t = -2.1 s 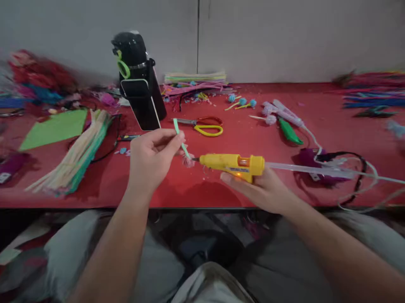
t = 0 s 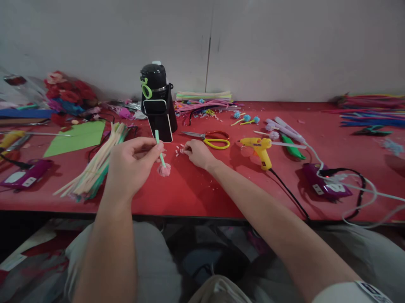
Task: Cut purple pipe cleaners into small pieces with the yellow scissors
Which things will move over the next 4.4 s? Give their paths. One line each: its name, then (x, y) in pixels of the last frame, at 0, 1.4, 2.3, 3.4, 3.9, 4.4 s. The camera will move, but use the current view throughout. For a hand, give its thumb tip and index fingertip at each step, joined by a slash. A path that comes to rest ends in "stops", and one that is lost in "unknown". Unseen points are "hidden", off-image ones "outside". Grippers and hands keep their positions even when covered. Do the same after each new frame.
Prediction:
pink pipe cleaner flower with green stem: (163, 162) (224, 182) (224, 182) (218, 175) (217, 175) (215, 171)
left hand: (164, 146)/(162, 146) (231, 170)/(228, 177) (229, 166)/(226, 173) (223, 159)/(219, 164) (223, 161)/(219, 167) (219, 157)/(216, 161)
right hand: (184, 151)/(184, 154) (234, 171)/(234, 175) (235, 170)/(232, 176) (227, 184)/(223, 188) (226, 188)/(221, 192) (230, 177)/(231, 181)

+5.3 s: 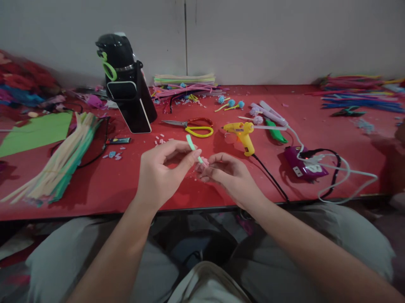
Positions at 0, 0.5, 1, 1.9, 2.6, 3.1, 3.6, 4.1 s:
pink pipe cleaner flower with green stem: (199, 159) (200, 159) (177, 151) (157, 158) (197, 171) (200, 172) (200, 170) (194, 164)
left hand: (198, 153)/(195, 153) (200, 154)/(197, 155) (176, 147)/(175, 147) (158, 150)/(158, 150) (202, 163)/(202, 172) (204, 161)/(205, 169) (203, 158)/(202, 164) (196, 150)/(195, 153)
right hand: (203, 168)/(211, 166) (204, 167)/(212, 166) (203, 175)/(205, 172) (176, 148)/(177, 149) (207, 162)/(212, 155) (207, 158)/(209, 162) (214, 159)/(210, 165) (211, 171)/(203, 177)

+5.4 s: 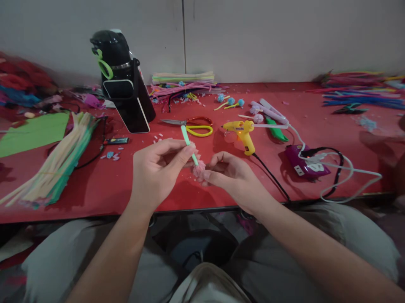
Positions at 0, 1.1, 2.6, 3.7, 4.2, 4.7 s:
pink pipe cleaner flower with green stem: (196, 162) (199, 162) (201, 164) (188, 158) (176, 156) (186, 155)
left hand: (195, 148)/(194, 148) (201, 153)/(198, 150) (201, 153)/(201, 152) (184, 142)/(180, 134) (176, 149)/(178, 128) (184, 148)/(186, 139)
right hand: (200, 170)/(215, 167) (198, 173)/(211, 170) (198, 174)/(206, 168) (199, 179)/(203, 159) (204, 168)/(216, 184) (186, 181)/(195, 170)

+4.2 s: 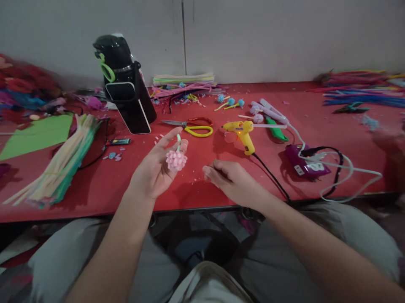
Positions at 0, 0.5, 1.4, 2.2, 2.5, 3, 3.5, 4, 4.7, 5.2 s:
yellow hot glue gun: (241, 130) (241, 130) (241, 130) (240, 128) (227, 159) (222, 160) (221, 161) (222, 161) (236, 136) (235, 137)
pink pipe cleaner flower with green stem: (177, 157) (186, 155) (187, 166) (173, 155) (172, 153) (176, 156) (177, 157) (175, 156) (162, 155) (136, 155)
left hand: (176, 150)/(179, 129) (185, 148)/(186, 140) (185, 149)/(177, 129) (175, 146)/(167, 130) (173, 143)/(167, 130) (177, 144)/(172, 131) (177, 144)/(173, 132) (174, 144)/(170, 130) (159, 138)/(148, 116) (136, 141)/(137, 132)
right hand: (204, 168)/(216, 184) (186, 181)/(195, 170) (221, 159)/(229, 166) (227, 138)/(229, 140) (215, 168)/(214, 171) (212, 170)/(212, 173) (212, 172)/(213, 176) (212, 172)/(213, 176) (225, 145)/(239, 151) (226, 171)/(231, 174)

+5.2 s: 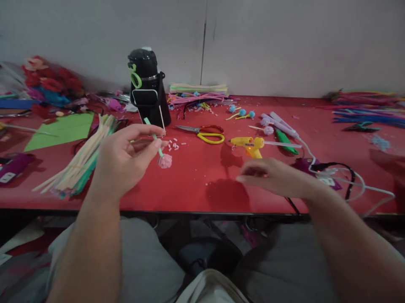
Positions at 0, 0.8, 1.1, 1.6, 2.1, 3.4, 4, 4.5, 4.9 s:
pink pipe cleaner flower with green stem: (161, 154) (158, 155) (177, 162) (208, 178) (208, 177) (206, 176) (205, 169) (210, 171) (210, 173)
left hand: (163, 141)/(164, 133) (163, 145)/(163, 132) (184, 154)/(186, 144) (217, 167)/(216, 157) (217, 167)/(214, 155) (216, 164)/(210, 153) (211, 159)/(207, 148) (217, 164)/(218, 155) (217, 165)/(218, 156)

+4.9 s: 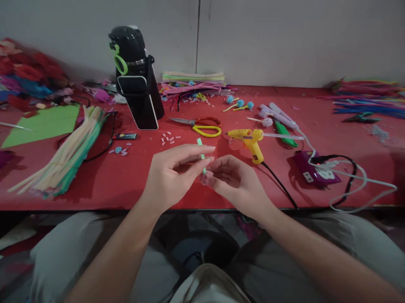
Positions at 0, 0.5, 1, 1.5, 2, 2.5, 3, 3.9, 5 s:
yellow hot glue gun: (249, 139) (249, 139) (249, 139) (249, 139) (249, 139) (249, 139) (242, 134) (230, 164) (243, 138)
pink pipe cleaner flower with green stem: (204, 170) (198, 165) (201, 167) (206, 169) (202, 166) (191, 162) (183, 161) (181, 159) (151, 145)
left hand: (212, 161)/(213, 151) (204, 155)/(205, 146) (206, 157)/(208, 147) (212, 163)/(217, 152) (206, 157)/(209, 146) (196, 150)/(191, 129) (187, 150)/(185, 125) (185, 148)/(184, 122) (154, 130)/(142, 105)
right hand: (205, 178)/(215, 173) (226, 160)/(228, 174) (205, 174)/(202, 170) (206, 178)/(206, 172) (211, 174)/(209, 170) (249, 158)/(276, 167) (233, 144)/(235, 145) (221, 176)/(224, 185) (233, 149)/(243, 153)

